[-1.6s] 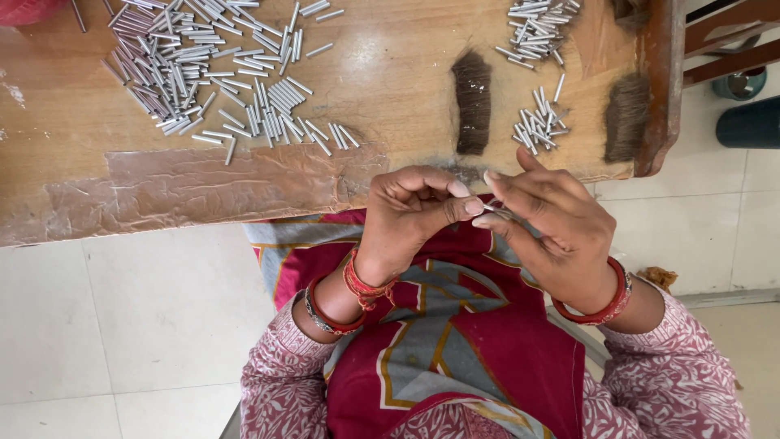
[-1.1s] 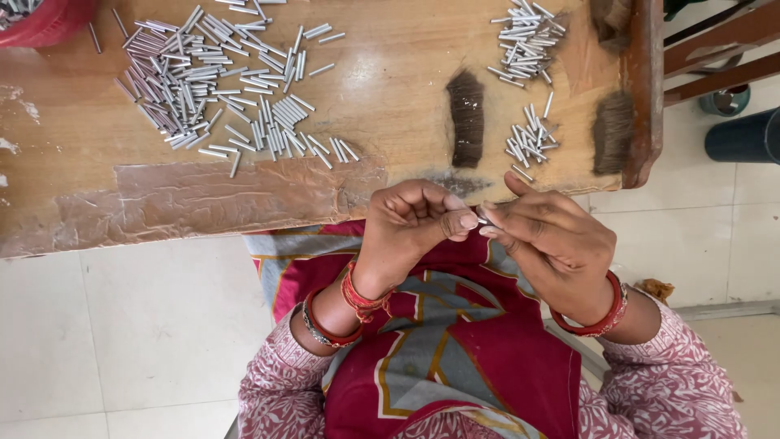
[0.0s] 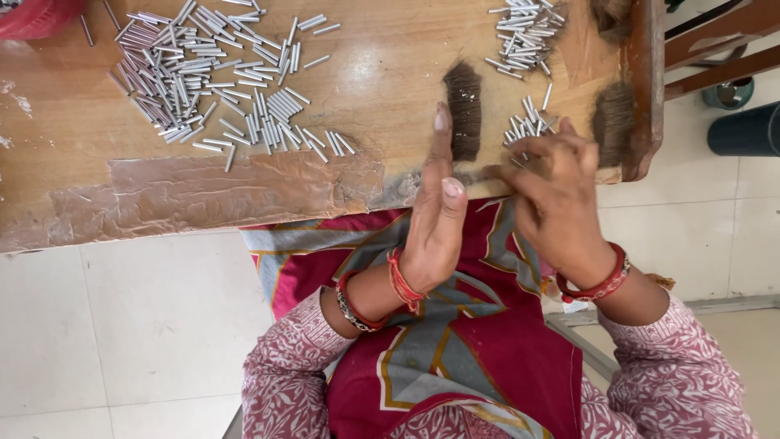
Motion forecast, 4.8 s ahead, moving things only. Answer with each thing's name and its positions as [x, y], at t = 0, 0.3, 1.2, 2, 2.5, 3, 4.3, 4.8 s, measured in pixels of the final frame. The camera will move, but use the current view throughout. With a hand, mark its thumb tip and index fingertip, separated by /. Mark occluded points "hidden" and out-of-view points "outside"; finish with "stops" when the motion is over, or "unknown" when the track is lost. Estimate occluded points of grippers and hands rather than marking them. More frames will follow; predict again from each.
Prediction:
left hand: [451, 182]/[435, 121] [459, 139]/[430, 81] [463, 157]/[483, 66] [427, 173]/[411, 128] [467, 218]/[462, 217] [470, 221]/[472, 223] [462, 212]/[463, 201] [458, 208]/[455, 196]
right hand: [521, 188]/[491, 172] [514, 170]/[481, 161] [490, 183]/[483, 176] [489, 204]/[477, 189] [483, 229]/[481, 214] [500, 227]/[487, 213] [495, 225]/[499, 215] [483, 217]/[483, 204]

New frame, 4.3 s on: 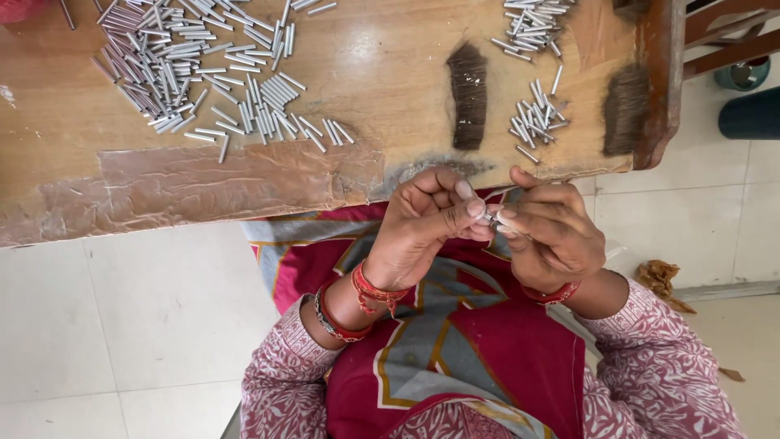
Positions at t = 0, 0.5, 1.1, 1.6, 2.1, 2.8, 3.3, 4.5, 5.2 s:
dark brown bristle bundle: [468, 98] [468, 98] [468, 98] [468, 98] [468, 98] [479, 118] [478, 138] [469, 108] [469, 108]
left hand: [467, 206]/[468, 194] [463, 202]/[459, 190] [461, 202]/[457, 190] [463, 208]/[459, 196] [426, 131]/[431, 85] [463, 152]/[436, 85] [456, 159]/[432, 94] [478, 164]/[488, 62] [473, 152]/[487, 60]
right hand: [501, 220]/[505, 210] [489, 211]/[489, 199] [491, 210]/[484, 189] [501, 217]/[488, 195] [535, 141]/[561, 94] [480, 165]/[466, 71] [522, 166]/[513, 74] [509, 189]/[495, 182] [495, 196]/[494, 187]

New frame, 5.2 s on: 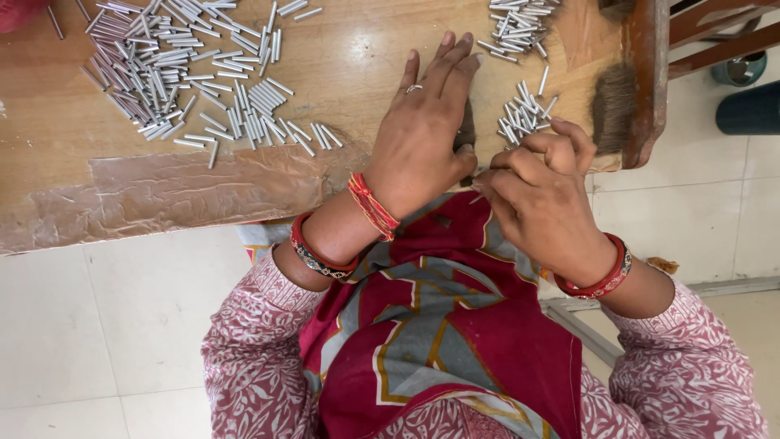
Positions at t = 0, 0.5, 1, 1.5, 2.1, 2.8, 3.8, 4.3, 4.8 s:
small silver metal tube: hidden hidden hidden hidden hidden [438, 163] [477, 208] [483, 205] [486, 213]
left hand: [463, 147]/[474, 55] [433, 156]/[417, 112] [464, 207]/[462, 204] [475, 213]/[474, 215] [311, 61]/[302, 62] [431, 167]/[438, 149] [460, 199]/[456, 190] [461, 201]/[456, 191] [463, 208]/[460, 197]
right hand: [486, 191]/[484, 183] [492, 190]/[479, 177] [483, 214]/[484, 200] [489, 221]/[482, 202] [512, 203]/[499, 192] [494, 205]/[486, 194] [489, 208]/[484, 196] [481, 213]/[484, 181] [492, 215]/[485, 195]

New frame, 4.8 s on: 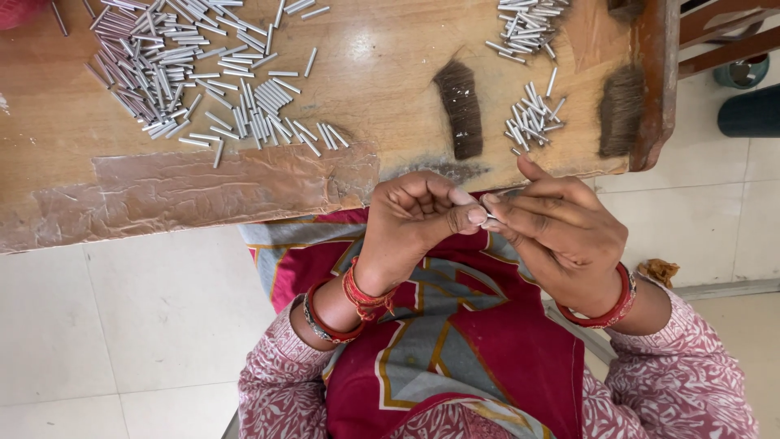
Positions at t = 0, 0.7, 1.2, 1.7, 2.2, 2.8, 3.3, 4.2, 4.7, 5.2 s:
small silver metal tube: hidden hidden hidden hidden hidden hidden hidden [476, 185] [490, 223] [480, 204]
left hand: [467, 211]/[464, 200] [456, 147]/[468, 106] [465, 157]/[476, 71] [460, 139]/[477, 66] [443, 157]/[433, 108] [466, 209]/[465, 204] [479, 212]/[474, 219] [472, 199]/[481, 177] [469, 212]/[469, 202] [462, 201]/[455, 187]
right hand: [496, 218]/[490, 197] [517, 182]/[484, 175] [484, 181]/[488, 178] [491, 194]/[485, 186] [492, 200]/[478, 184] [488, 214]/[490, 209] [498, 218]/[489, 202] [505, 211]/[503, 205] [502, 226]/[504, 216] [492, 208]/[488, 194]

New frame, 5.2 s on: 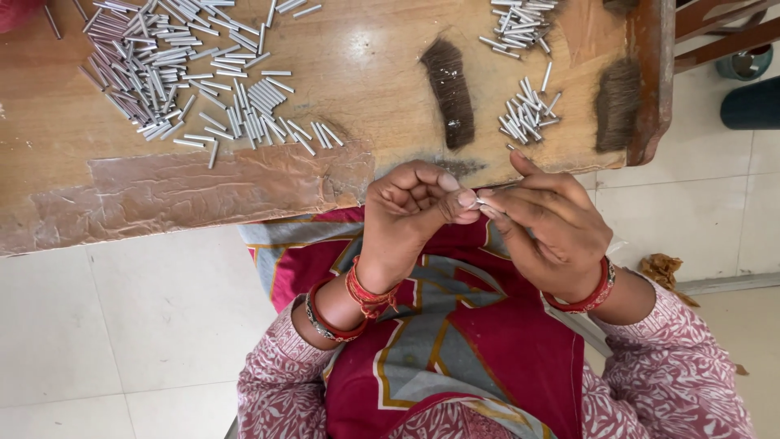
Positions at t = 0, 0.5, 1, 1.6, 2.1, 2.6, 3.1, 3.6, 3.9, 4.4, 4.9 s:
small silver metal tube: [479, 201] [481, 205] [484, 211] [478, 204] [483, 213] [495, 187] hidden hidden hidden hidden hidden
left hand: [460, 198]/[453, 184] [459, 202]/[455, 190] [463, 203]/[458, 193] [456, 200]/[450, 192] [464, 207]/[459, 200] [474, 186]/[466, 170] [454, 133]/[467, 83] [468, 158]/[478, 65] [463, 153]/[473, 67] [463, 141]/[471, 57] [435, 176]/[426, 156]
right hand: [491, 205]/[486, 191] [485, 220]/[496, 179] [492, 212]/[486, 194] [479, 218]/[490, 209] [482, 229]/[493, 195] [522, 196]/[509, 189] [515, 177]/[479, 166] [487, 182]/[485, 172] [488, 177]/[484, 175] [486, 185]/[482, 175] [481, 195]/[477, 180]

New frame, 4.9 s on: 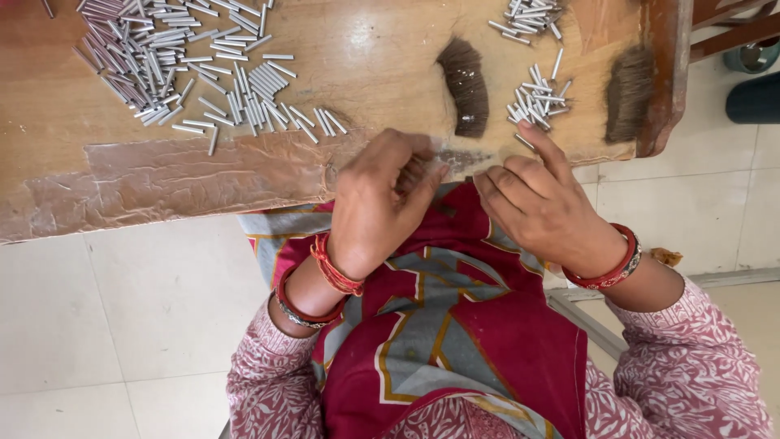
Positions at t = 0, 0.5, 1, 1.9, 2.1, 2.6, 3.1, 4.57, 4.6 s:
small silver metal tube: hidden hidden hidden hidden [366, 92] [487, 210] [500, 213] [492, 204] [494, 207]
left hand: [440, 172]/[430, 151] [464, 200]/[461, 194] [477, 210]/[478, 215] [296, 59]/[299, 40] [366, 106]/[375, 65] [470, 197]/[469, 185] [480, 204]/[478, 192] [471, 202]/[468, 190] [471, 202]/[468, 190]
right hand: [487, 191]/[483, 176] [487, 204]/[486, 196] [508, 214]/[492, 199] [504, 186]/[496, 176] [489, 180]/[480, 176] [513, 212]/[513, 204] [511, 214]/[511, 202] [504, 211]/[501, 192] [504, 211]/[501, 192]

